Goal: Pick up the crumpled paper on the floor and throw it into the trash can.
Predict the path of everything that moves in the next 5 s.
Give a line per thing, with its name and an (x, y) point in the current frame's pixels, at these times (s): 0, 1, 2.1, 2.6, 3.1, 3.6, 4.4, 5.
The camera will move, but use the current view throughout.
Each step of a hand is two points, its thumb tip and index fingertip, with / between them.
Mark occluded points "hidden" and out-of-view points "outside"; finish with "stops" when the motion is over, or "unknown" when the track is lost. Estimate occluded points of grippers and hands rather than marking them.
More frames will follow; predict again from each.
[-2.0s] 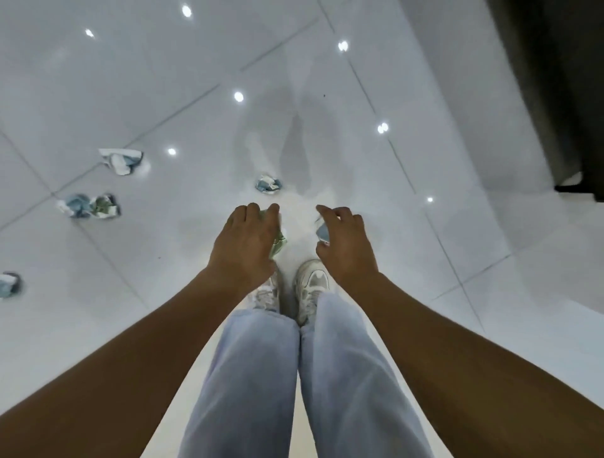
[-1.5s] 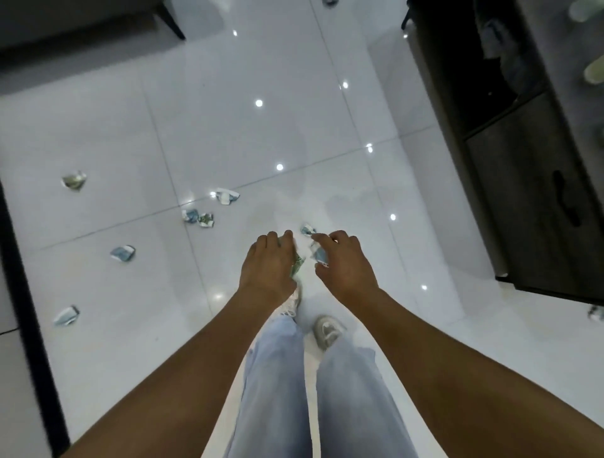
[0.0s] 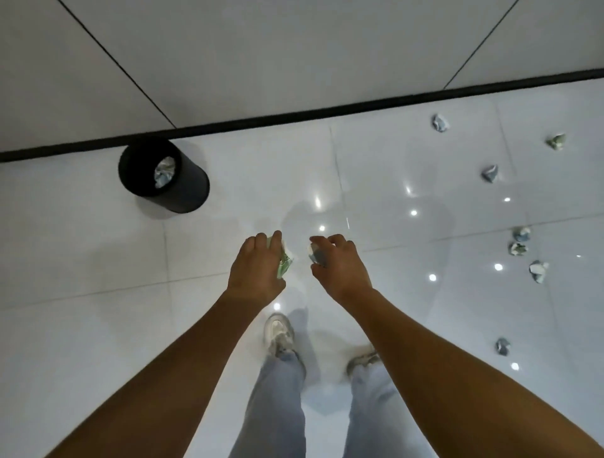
crumpled green and white paper cup: (284, 262) (100, 169) hidden hidden hidden hidden hidden hidden
crumpled blue and white paper cup: (317, 255) (125, 150) hidden hidden hidden hidden hidden hidden
left hand: (284, 275)/(278, 228) (107, 177)/(80, 148) (122, 146)/(115, 126) (181, 141)/(184, 132) (313, 193)/(316, 184) (420, 233)/(425, 223) (567, 255)/(565, 248) (596, 304)/(595, 299)
right hand: (319, 259)/(313, 234) (125, 154)/(117, 140) (144, 145)/(151, 135) (199, 154)/(209, 144) (326, 209)/(337, 199) (435, 258)/(447, 255) (572, 293)/(578, 297) (580, 345)/(584, 348)

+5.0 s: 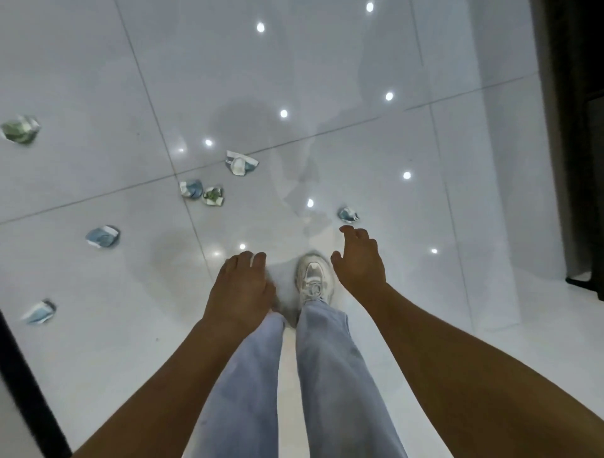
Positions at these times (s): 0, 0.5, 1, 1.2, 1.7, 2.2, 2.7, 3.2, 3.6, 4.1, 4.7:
small crumpled blue and white paper cup: (348, 215) (346, 214) (313, 224) (299, 227) (262, 217) (139, 229) (125, 216) (178, 218) (125, 210) outside outside
small crumpled green and white paper cup: (213, 196) (213, 196) (213, 196) (213, 196) (213, 196) (213, 196) (213, 196) (211, 198) (154, 191) outside outside
left hand: (270, 274)/(264, 249) (298, 222)/(296, 207) (309, 219)/(304, 208) (302, 219)/(299, 206) (268, 230)/(271, 194) (129, 226)/(133, 217) (116, 217)/(121, 206) (175, 218)/(175, 213) (113, 211)/(117, 202) outside outside
right hand: (340, 250)/(344, 227) (343, 222)/(351, 205) (311, 227)/(314, 207) (295, 235)/(299, 205) (253, 228)/(257, 180) (179, 226)/(180, 187) (186, 200)/(187, 178) (211, 202)/(206, 188) (151, 196)/(144, 174) outside outside

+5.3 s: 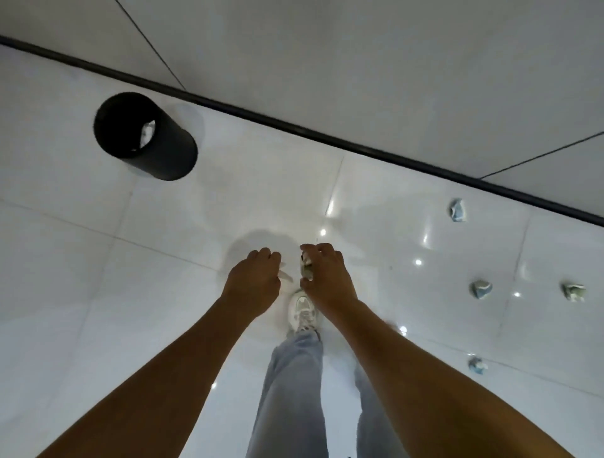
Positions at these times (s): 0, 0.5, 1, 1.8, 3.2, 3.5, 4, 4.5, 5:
small crumpled blue and white paper cup: (284, 273) (185, 231) (136, 159) (45, 119) hidden hidden hidden hidden hidden
small crumpled green and white paper cup: (306, 265) (208, 212) (150, 142) hidden hidden hidden hidden hidden hidden
left hand: (274, 268)/(278, 257) (173, 232)/(177, 223) (125, 161)/(128, 155) (35, 119)/(39, 114) (222, 190)/(229, 182) (306, 239)/(311, 228) (411, 242)/(411, 235) (503, 221)/(496, 215) (558, 258)/(550, 251)
right hand: (311, 273)/(302, 243) (216, 220)/(202, 195) (157, 149)/(145, 132) (75, 108)/(79, 87) (248, 198)/(262, 187) (325, 256)/(337, 244) (420, 274)/(433, 270) (510, 259)/(518, 260) (557, 295)/(562, 297)

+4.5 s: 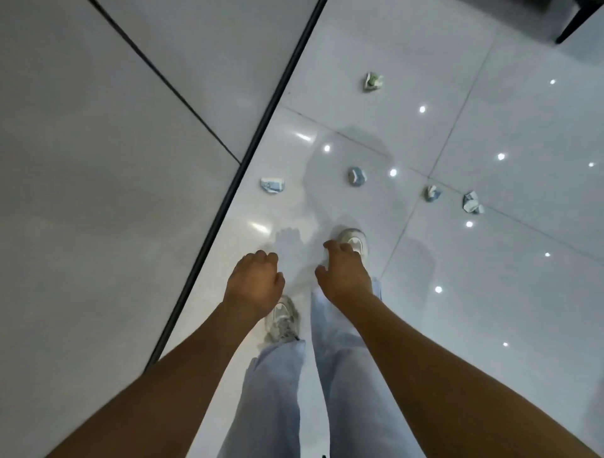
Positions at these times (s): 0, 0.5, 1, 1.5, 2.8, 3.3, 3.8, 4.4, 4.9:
crushed blue paper cup: (357, 177) (357, 177) (357, 177) (351, 173) (260, 191) (263, 193) (309, 151) (272, 253) (231, 421)
flattened blue and white paper cup: (272, 186) (272, 186) (272, 186) (272, 186) (268, 183) (277, 178) (325, 148) (293, 237) (243, 379)
left hand: (279, 266)/(273, 258) (332, 178)/(325, 174) (329, 161)/(327, 157) (336, 167)/(333, 163) (267, 198)/(258, 183) (266, 200)/(261, 184) (303, 154)/(301, 127) (276, 273)/(255, 241) (241, 440)/(212, 418)
right hand: (323, 262)/(327, 241) (372, 174)/(375, 160) (355, 172)/(366, 159) (346, 180)/(358, 163) (278, 190)/(272, 172) (284, 186)/(272, 169) (330, 150)/(314, 121) (296, 244)/(267, 220) (241, 404)/(204, 398)

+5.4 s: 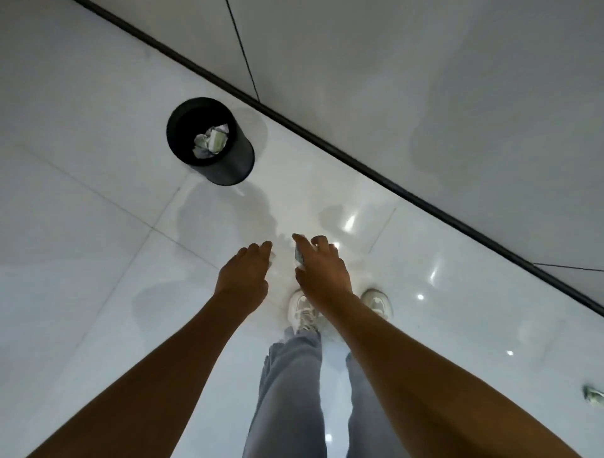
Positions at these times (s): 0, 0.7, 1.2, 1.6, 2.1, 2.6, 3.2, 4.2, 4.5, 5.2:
crushed blue paper cup: (271, 257) (148, 150) (124, 139) (138, 106) hidden hidden hidden hidden hidden hidden
flattened blue and white paper cup: (299, 255) (182, 139) (148, 96) hidden hidden hidden hidden hidden hidden hidden
left hand: (259, 275)/(267, 242) (141, 168)/(137, 136) (122, 150)/(114, 122) (139, 115)/(135, 89) (163, 105)/(167, 92) (243, 147)/(253, 136) (402, 320)/(402, 306) outside outside outside
right hand: (301, 263)/(297, 231) (192, 154)/(181, 123) (157, 112)/(155, 85) (173, 114)/(181, 93) (186, 127)/(202, 111) (266, 168)/(282, 160) (413, 355)/(425, 348) outside outside outside

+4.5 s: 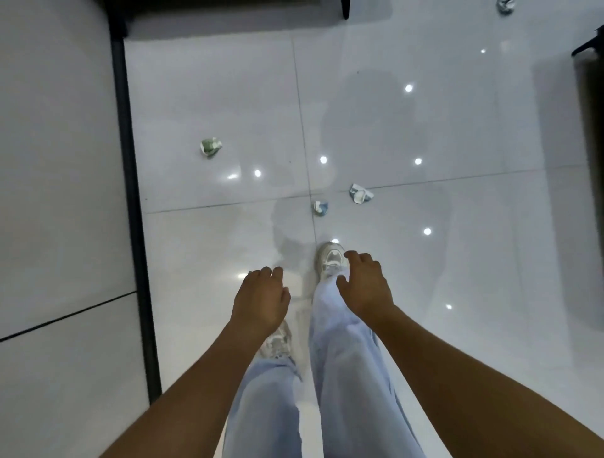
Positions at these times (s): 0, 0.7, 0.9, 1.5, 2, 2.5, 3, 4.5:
crumpled light blue paper cup: (321, 207) (321, 207) (321, 207) (318, 201) (328, 191) (320, 195) (328, 194) (463, 228)
crushed white and blue paper cup: (361, 194) (361, 194) (361, 194) (361, 194) (361, 194) (357, 190) (353, 193) (457, 252)
left hand: (285, 282)/(280, 271) (300, 191)/(297, 186) (299, 190)/(297, 185) (323, 193)/(320, 186) (336, 195)/(333, 185) (325, 196)/(324, 188) (334, 195)/(333, 189) (458, 217)/(473, 222)
right hand: (341, 272)/(347, 251) (331, 209)/(337, 197) (318, 211)/(327, 195) (315, 205)/(322, 189) (333, 206)/(343, 187) (352, 199)/(356, 184) (349, 197)/(356, 188) (451, 251)/(472, 253)

